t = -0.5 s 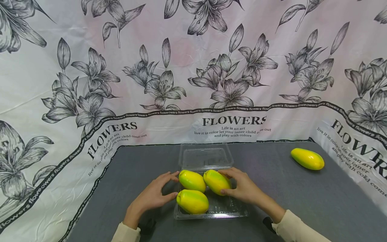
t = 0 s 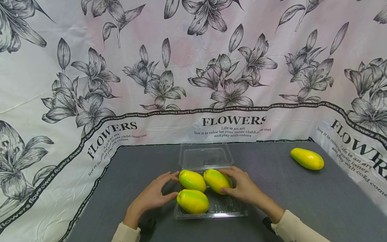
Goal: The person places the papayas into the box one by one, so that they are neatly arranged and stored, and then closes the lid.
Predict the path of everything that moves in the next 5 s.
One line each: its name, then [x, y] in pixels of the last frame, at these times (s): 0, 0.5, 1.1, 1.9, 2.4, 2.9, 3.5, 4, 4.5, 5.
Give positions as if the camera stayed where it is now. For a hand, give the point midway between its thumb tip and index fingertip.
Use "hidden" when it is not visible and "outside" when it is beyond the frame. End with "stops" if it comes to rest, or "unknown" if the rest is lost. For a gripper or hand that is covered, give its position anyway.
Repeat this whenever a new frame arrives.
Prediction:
right hand: [221, 180] [223, 179] [229, 174] [244, 170] [263, 161] [279, 159] [295, 156] [306, 152] [310, 151] [307, 150]

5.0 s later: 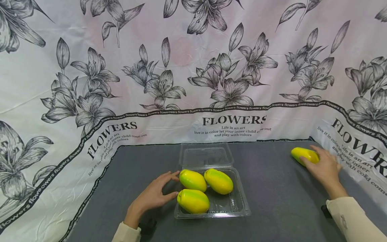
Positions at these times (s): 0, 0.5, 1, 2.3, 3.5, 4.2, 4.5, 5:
yellow-green papaya: [306, 157] [307, 159] [306, 161] [302, 162] [283, 158] [265, 161] [257, 165] [245, 171]
right hand: [307, 150] [309, 153] [307, 155] [303, 157] [286, 156] [268, 158] [260, 162] [249, 168]

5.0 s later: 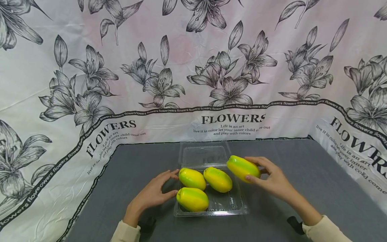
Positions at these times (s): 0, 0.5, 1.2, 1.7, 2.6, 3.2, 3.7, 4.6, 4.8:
yellow-green papaya: [244, 169] [232, 180] [223, 195] [223, 198] stops
right hand: [248, 167] [236, 177] [228, 192] [227, 196] [228, 192] [241, 167] [238, 155] [234, 147] [235, 144]

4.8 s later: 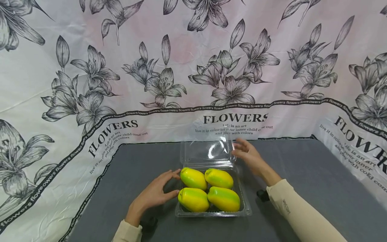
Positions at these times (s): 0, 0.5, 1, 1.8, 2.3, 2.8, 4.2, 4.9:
yellow-green papaya: [219, 178] [219, 178] [219, 178] [219, 178] [219, 178] [219, 178] [217, 173] [216, 167]
yellow-green papaya: [224, 200] [224, 200] [224, 200] [224, 200] [224, 200] [224, 200] [222, 192] [221, 185]
clear plastic clamshell box: [212, 190] [212, 190] [211, 190] [212, 190] [211, 189] [212, 189] [210, 184] [209, 178]
left hand: [183, 185] [183, 185] [183, 185] [184, 185] [184, 182] [181, 180] [183, 181] [182, 176]
right hand: [237, 144] [239, 140] [242, 145] [249, 167] [250, 181] [250, 187] [244, 190] [242, 182]

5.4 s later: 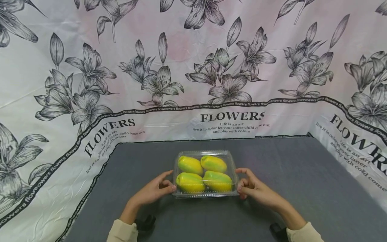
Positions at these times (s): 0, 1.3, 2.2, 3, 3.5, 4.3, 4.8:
yellow-green papaya: [213, 164] [215, 160] [215, 158] stops
yellow-green papaya: [218, 182] [218, 176] [218, 174] [218, 173] stops
clear plastic clamshell box: [206, 174] [207, 169] [207, 168] [207, 166] stops

